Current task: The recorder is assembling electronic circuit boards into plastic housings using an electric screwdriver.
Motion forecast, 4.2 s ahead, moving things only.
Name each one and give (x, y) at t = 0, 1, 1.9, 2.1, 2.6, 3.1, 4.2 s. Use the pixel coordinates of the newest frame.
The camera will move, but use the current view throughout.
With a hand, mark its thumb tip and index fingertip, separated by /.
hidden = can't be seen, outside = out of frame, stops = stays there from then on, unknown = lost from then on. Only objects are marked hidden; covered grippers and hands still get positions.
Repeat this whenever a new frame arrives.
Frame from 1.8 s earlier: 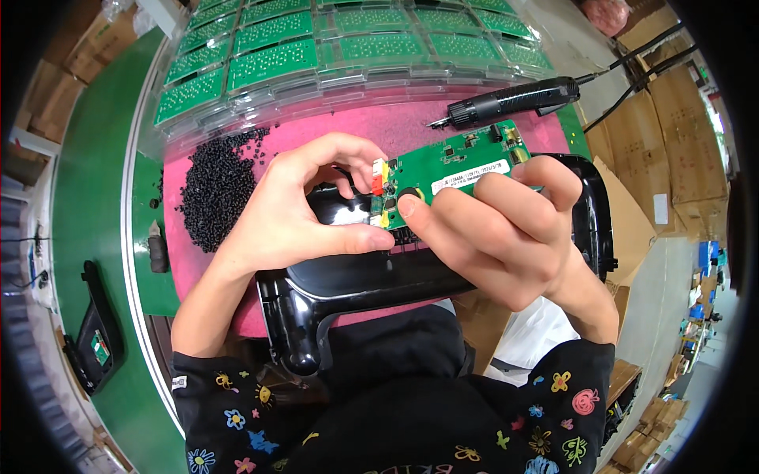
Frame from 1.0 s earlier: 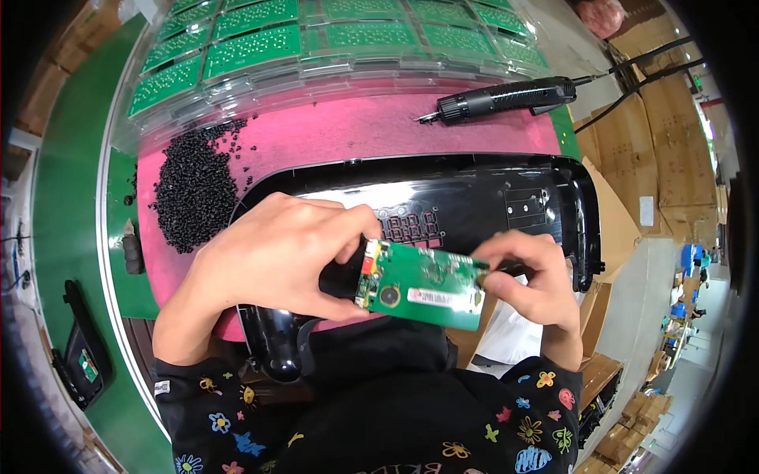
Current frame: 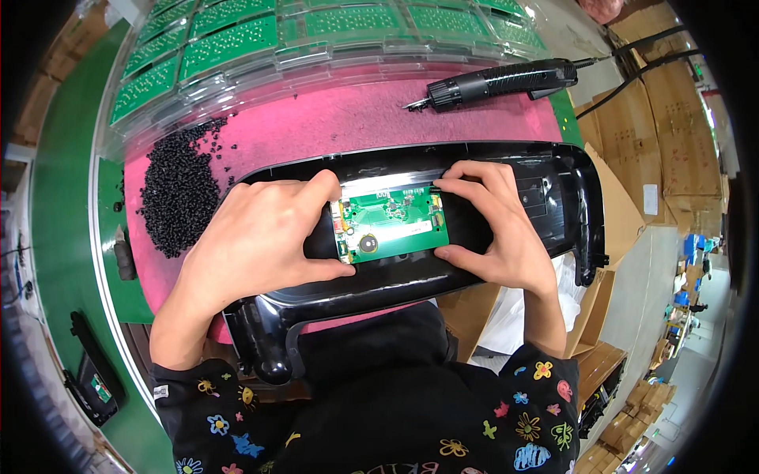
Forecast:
green circuit board: (390, 223) (387, 221) (383, 219) (385, 218) (374, 220) (372, 218) (372, 187)
black electric screwdriver: (498, 83) (498, 83) (498, 83) (498, 83) (495, 77) (454, 12) (495, 110)
left hand: (333, 262)/(322, 203) (330, 263)/(322, 197) (329, 261)/(320, 189) (330, 262)/(320, 188) (353, 247)/(323, 182) (347, 221)/(325, 175) (325, 223)/(306, 203)

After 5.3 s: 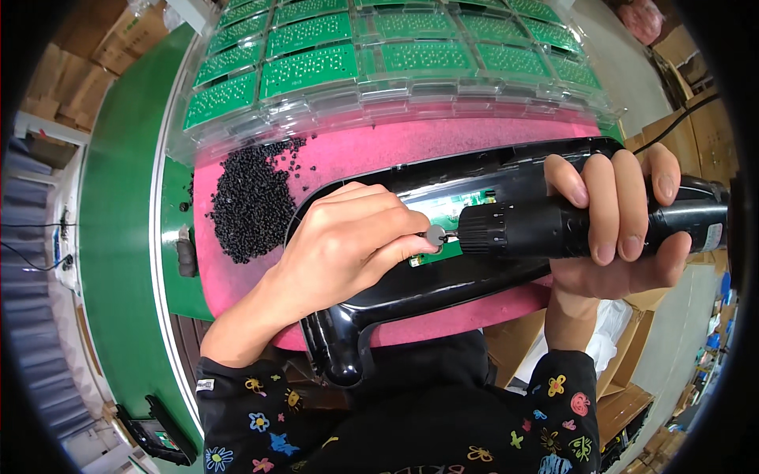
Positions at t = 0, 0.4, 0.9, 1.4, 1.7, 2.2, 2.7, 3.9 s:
black electric screwdriver: (581, 226) (579, 235) (617, 198) (612, 198) (609, 196) (602, 155) (577, 217) (544, 199)
left hand: (426, 250)/(417, 230) (431, 256)/(420, 244) (423, 262)/(413, 243) (421, 261)/(411, 247) (420, 256)/(412, 243) (422, 250)/(413, 236) (424, 227)/(415, 211) (370, 206)/(375, 187)
right hand: (683, 259)/(666, 195) (681, 285)/(674, 218) (634, 206)/(613, 146) (610, 202)/(606, 137) (603, 199)/(586, 142) (542, 155)/(538, 121) unknown

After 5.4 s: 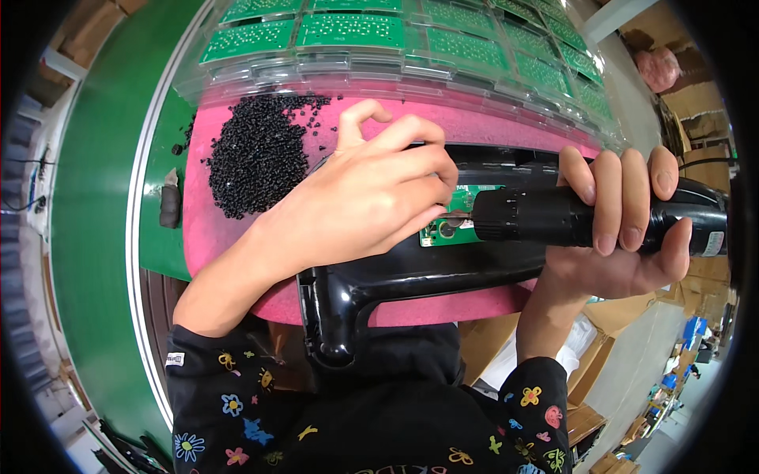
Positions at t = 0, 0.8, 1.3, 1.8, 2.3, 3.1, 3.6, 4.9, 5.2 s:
black electric screwdriver: (593, 218) (589, 212) (585, 210) (586, 214) (579, 266) (582, 262) (631, 255) (627, 241) (628, 239)
left hand: (430, 213)/(433, 202) (421, 213)/(429, 191) (427, 213)/(437, 187) (445, 178)/(436, 170) (439, 177)/(433, 170) (422, 230)/(420, 212) (437, 259)/(449, 211) (412, 244)/(440, 198) (412, 190)/(430, 160)
right hand: (688, 241)/(667, 193) (681, 223)/(651, 174) (673, 205)/(637, 161) (637, 227)/(592, 164) (492, 359)/(505, 247) (601, 375)/(598, 253) (669, 313)/(660, 233) (638, 265)/(620, 206) (611, 301)/(602, 217)

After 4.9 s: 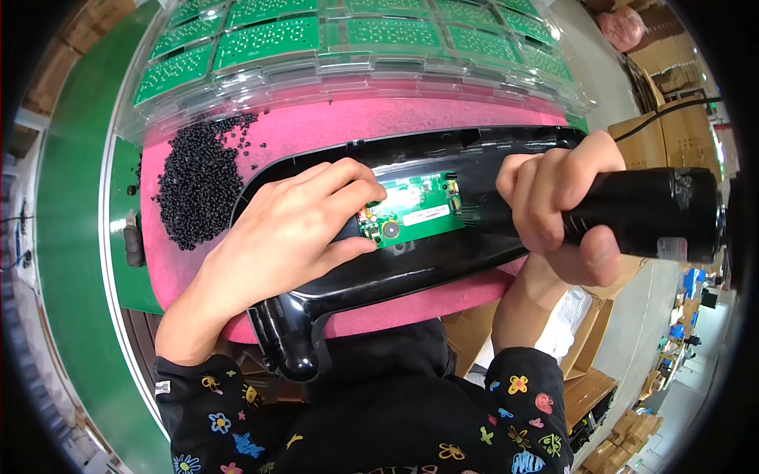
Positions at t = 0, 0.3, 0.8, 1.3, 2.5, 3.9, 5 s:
black plastic housing: (417, 228) (417, 228) (412, 235) (417, 246) hidden hidden (71, 357)
black electric screwdriver: (593, 213) (594, 211) (592, 198) (499, 96) stops
black plastic housing: hidden hidden hidden hidden hidden (580, 350) (434, 223)
white foam sheet: (569, 318) (569, 318) (569, 318) (569, 318) (526, 304) (529, 322) (529, 322)
left hand: (358, 249)/(376, 198) (342, 195)/(352, 162) (324, 187)/(319, 161) (331, 200)/(324, 182) (75, 198)/(58, 177) (456, 422)/(502, 380) (346, 169)/(331, 156)
right hand: (602, 249)/(573, 176) (569, 297)/(549, 194) (618, 246)/(557, 163) (546, 121)/(558, 93) (533, 337)/(541, 343) (612, 407)/(641, 373) (473, 13)/outside

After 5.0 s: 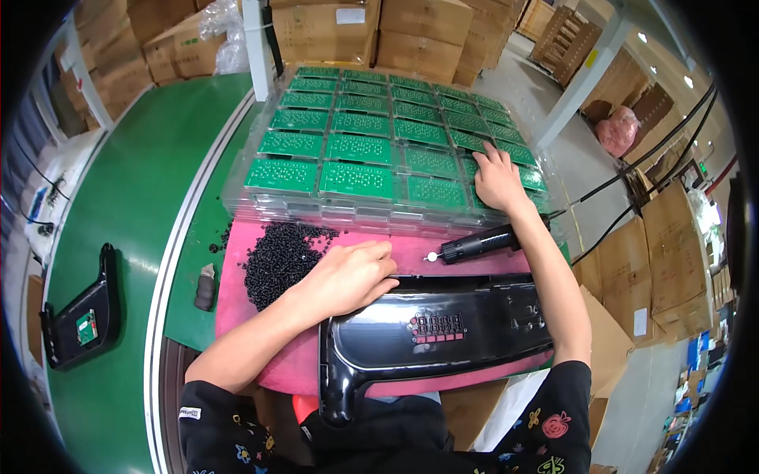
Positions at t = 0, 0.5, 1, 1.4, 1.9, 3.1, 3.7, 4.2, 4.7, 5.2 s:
black electric screwdriver: (489, 241) (489, 241) (489, 241) (489, 241) (489, 241) (489, 241) (489, 241) (489, 221) (504, 238) (495, 267)
green circuit board: (484, 169) (477, 180) (450, 289) (445, 342) (430, 320) (428, 317) (414, 310) stops
left hand: (391, 285)/(382, 275) (390, 282)/(391, 260) (395, 305)/(417, 258) (391, 351)/(421, 308) (388, 343)/(403, 298) (384, 345)/(399, 301) (385, 290)/(382, 261) (318, 251)/(319, 235) (319, 240)/(321, 232) (388, 279)/(392, 266)
right hand: (481, 175)/(482, 151) (492, 179)/(493, 167) (477, 286)/(482, 269) (477, 367)/(486, 327) (465, 343)/(469, 305) (465, 342)/(467, 303) (518, 282)/(533, 244) (530, 193)/(553, 172) (535, 223)/(533, 196) (560, 283)/(562, 249)

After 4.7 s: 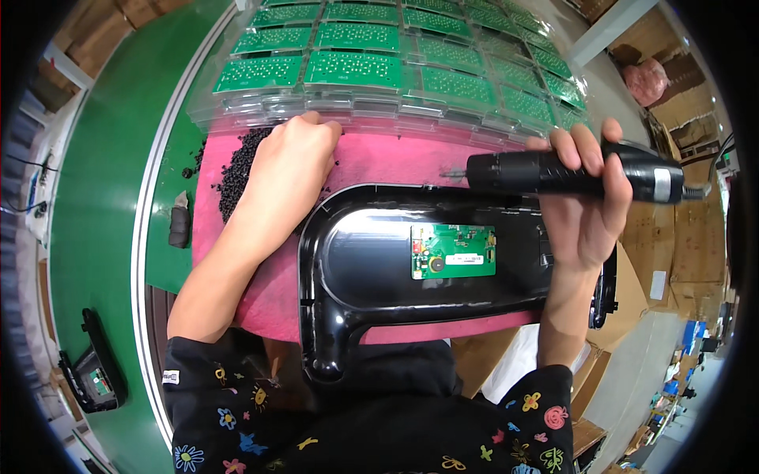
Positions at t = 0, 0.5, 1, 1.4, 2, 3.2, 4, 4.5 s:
black electric screwdriver: (572, 173) (569, 227) (559, 232) (554, 236) (593, 210) (602, 241) (586, 265) (586, 272)
left hand: (325, 152)/(327, 142) (418, 209)/(423, 191) (418, 227)/(423, 201) (410, 230)/(422, 204) (402, 229)/(416, 211) (404, 239)/(418, 229) (429, 237)/(420, 219) (431, 238)/(425, 217)
right hand: (614, 166)/(610, 128) (637, 261)/(641, 213) (621, 295)/(641, 241) (597, 319)/(627, 258) (613, 216)/(609, 164) (661, 270)/(660, 218) (687, 326)/(695, 268) (670, 354)/(689, 287)

